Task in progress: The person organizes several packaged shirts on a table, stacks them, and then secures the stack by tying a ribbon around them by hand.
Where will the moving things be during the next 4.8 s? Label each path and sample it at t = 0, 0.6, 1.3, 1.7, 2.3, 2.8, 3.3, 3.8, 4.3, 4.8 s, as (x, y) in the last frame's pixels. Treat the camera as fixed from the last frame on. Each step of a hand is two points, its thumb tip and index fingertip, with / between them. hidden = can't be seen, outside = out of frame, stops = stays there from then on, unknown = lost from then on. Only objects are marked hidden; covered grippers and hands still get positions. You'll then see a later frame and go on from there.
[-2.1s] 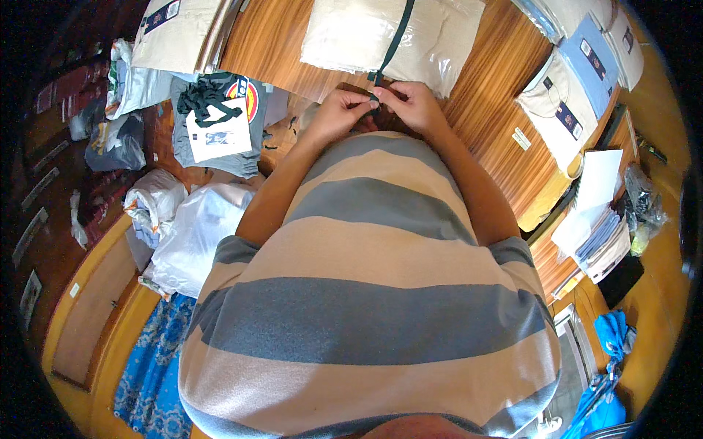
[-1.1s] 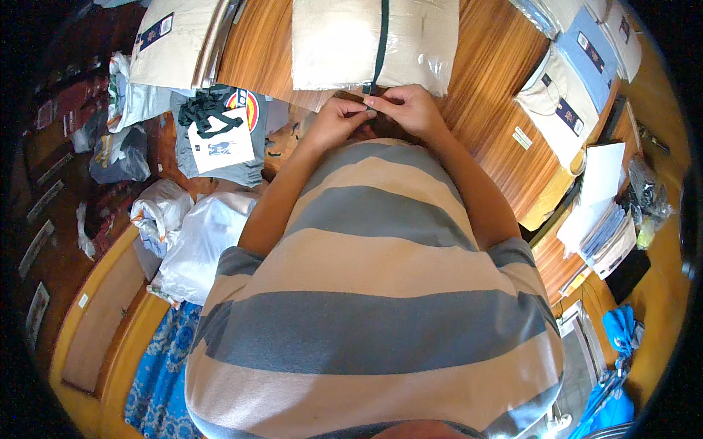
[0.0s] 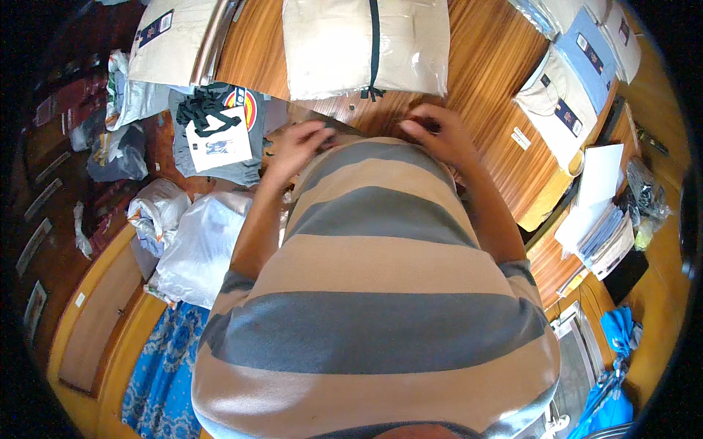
ribbon-tied bundle of cream packaged shirts: (367, 44) (366, 36) (366, 40) (367, 40) (368, 44) (367, 46) (369, 49) (368, 49) (387, 38) (396, 51)
left hand: (328, 133)/(331, 133) (341, 24)/outside (354, 32)/outside (352, 29)/outside (329, 17)/outside (366, 32)/outside (370, 33)/outside (324, 22)/(313, 26) (289, 7)/(314, 5) (329, 32)/(340, 21)
right hand: (407, 123)/(410, 117) (408, 22)/outside (376, 26)/outside (377, 25)/outside (389, 27)/(404, 4) (372, 26)/(391, 1) (371, 29)/(390, 5) (454, 37)/(439, 48) (468, 86)/(448, 77) (462, 77)/(451, 83)

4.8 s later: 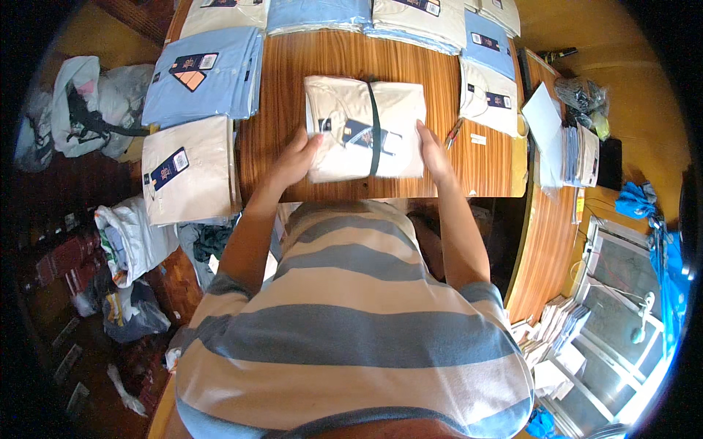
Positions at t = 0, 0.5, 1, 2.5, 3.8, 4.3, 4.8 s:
ribbon-tied bundle of cream packaged shirts: (365, 128) (394, 196) (394, 265) hidden hidden hidden hidden
left hand: (321, 136)/(316, 124) (354, 186)/(360, 155) (334, 160)/(336, 131) (334, 158)/(338, 131) (342, 168)/(336, 130) (347, 173)/(344, 139) (332, 168)/(327, 135)
right hand: (421, 124)/(413, 131) (429, 218)/(424, 201) (418, 282)/(404, 269) (318, 245)/(318, 247) (380, 193)/(394, 171) (361, 170)/(390, 138) (360, 169)/(371, 134)

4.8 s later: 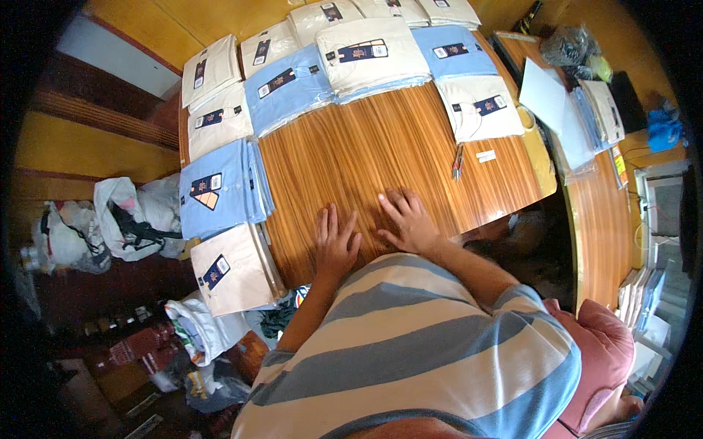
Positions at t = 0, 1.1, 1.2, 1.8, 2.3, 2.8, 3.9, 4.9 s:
blue packaged shirt with orange and navy tags: (214, 190) (214, 190) (214, 190) (214, 190) (214, 190) (214, 190) (211, 176) (372, 194)
left hand: (358, 237)/(341, 210) (382, 94)/(395, 46) (381, 87)/(400, 42) (378, 78)/(380, 43) (387, 193)/(377, 162) (341, 246)/(318, 227) (191, 196)/(179, 194) (323, 201)/(290, 183)
right hand: (381, 231)/(380, 196) (379, 231)/(373, 202) (377, 224)/(372, 198) (375, 222)/(372, 199) (390, 218)/(383, 192) (401, 207)/(397, 178) (431, 186)/(446, 161) (395, 194)/(387, 168)

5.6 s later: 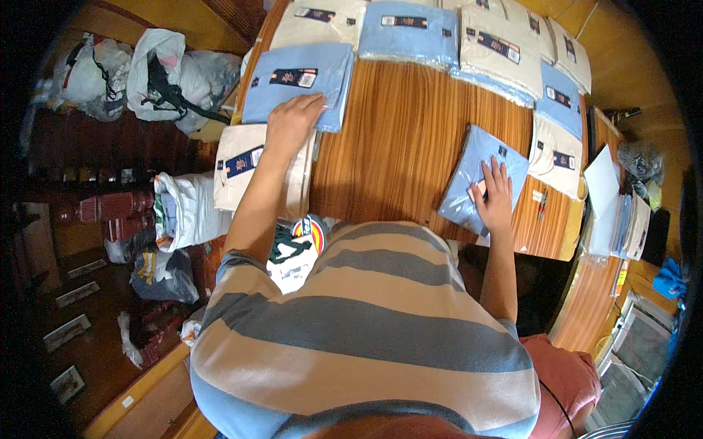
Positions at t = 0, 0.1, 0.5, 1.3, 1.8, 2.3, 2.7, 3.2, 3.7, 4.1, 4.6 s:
blue packaged shirt with navy tag: (297, 83) (294, 81) (425, 162) (416, 169) stops
blue packaged shirt with navy tag: hidden hidden (300, 90) (304, 87) (313, 61) (534, 212) (590, 207) (600, 219) (512, 190) (492, 185) (492, 186)
left hand: (323, 111)/(322, 99) (321, 102)/(318, 91) (373, 196)/(384, 188) (329, 125)/(327, 83) (316, 48)/(315, 27) (562, 80)/(568, 65) (573, 121)/(581, 118) (523, 146)/(518, 115) (427, 177)/(436, 150) (331, 85)/(318, 69) (307, 120)/(310, 75)
right hand: (475, 185)/(485, 162) (476, 187)/(486, 164) (486, 187)/(493, 166) (470, 182)/(481, 161) (506, 184)/(524, 173) (588, 206)/(596, 198) (551, 182)/(578, 161) (601, 199)/(610, 193) (515, 201)/(517, 207) (514, 201)/(525, 210) (526, 238)/(534, 242)

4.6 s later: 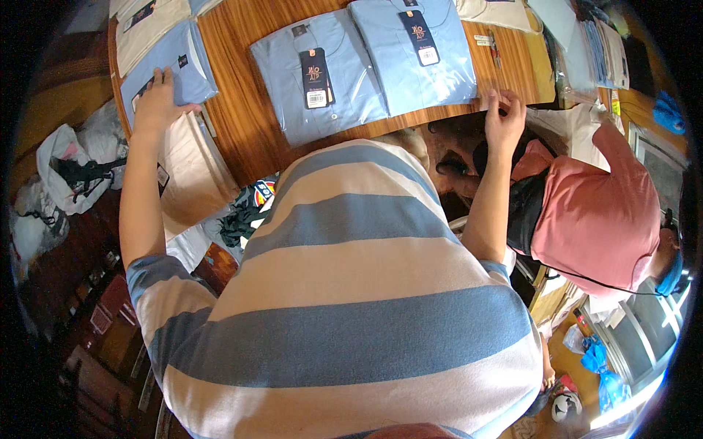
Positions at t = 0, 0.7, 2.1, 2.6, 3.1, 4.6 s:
blue packaged shirt with navy tag: (165, 77) (102, 60) (315, 78) (315, 78) (315, 78) hidden
blue packaged shirt with navy tag: hidden (176, 90) (176, 90) (168, 81) (51, 136) (315, 77)
right hand: (492, 91)/(505, 93) (460, 34)/(450, 22) (459, 67)/(474, 59) (491, 96)/(505, 96) (435, 39)/(450, 4) (453, 52)/(463, 54)

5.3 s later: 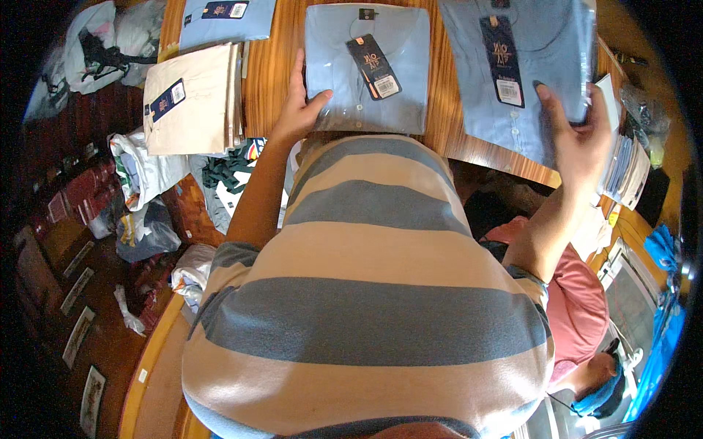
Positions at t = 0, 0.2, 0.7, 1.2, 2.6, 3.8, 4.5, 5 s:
blue packaged shirt with orange and navy tags: hidden hidden hidden (404, 28) hidden outside (410, 48) (414, 83)
blue packaged shirt with navy tag: (514, 75) (453, 54) (366, 61) (392, 107) (350, 15) hidden hidden hidden
blue packaged shirt with navy tag: hidden hidden hidden hidden (419, 69) (397, 77) (392, 119) hidden
left hand: (333, 90)/(301, 49) (300, 69)/(296, 53) (337, 43)/(335, 44) (352, 122)/(338, 72) (308, 18)/(343, 26) (348, 100)/(324, 34) (364, 130)/(364, 99) (372, 53)/(395, 41)
right hand: (543, 88)/(563, 86) (507, 57)/(517, 48) (409, 57)/(419, 59) (424, 132)/(443, 95) (398, 56)/(371, 26) (439, 81)/(505, 41) (411, 137)/(422, 96) (434, 128)/(434, 120)

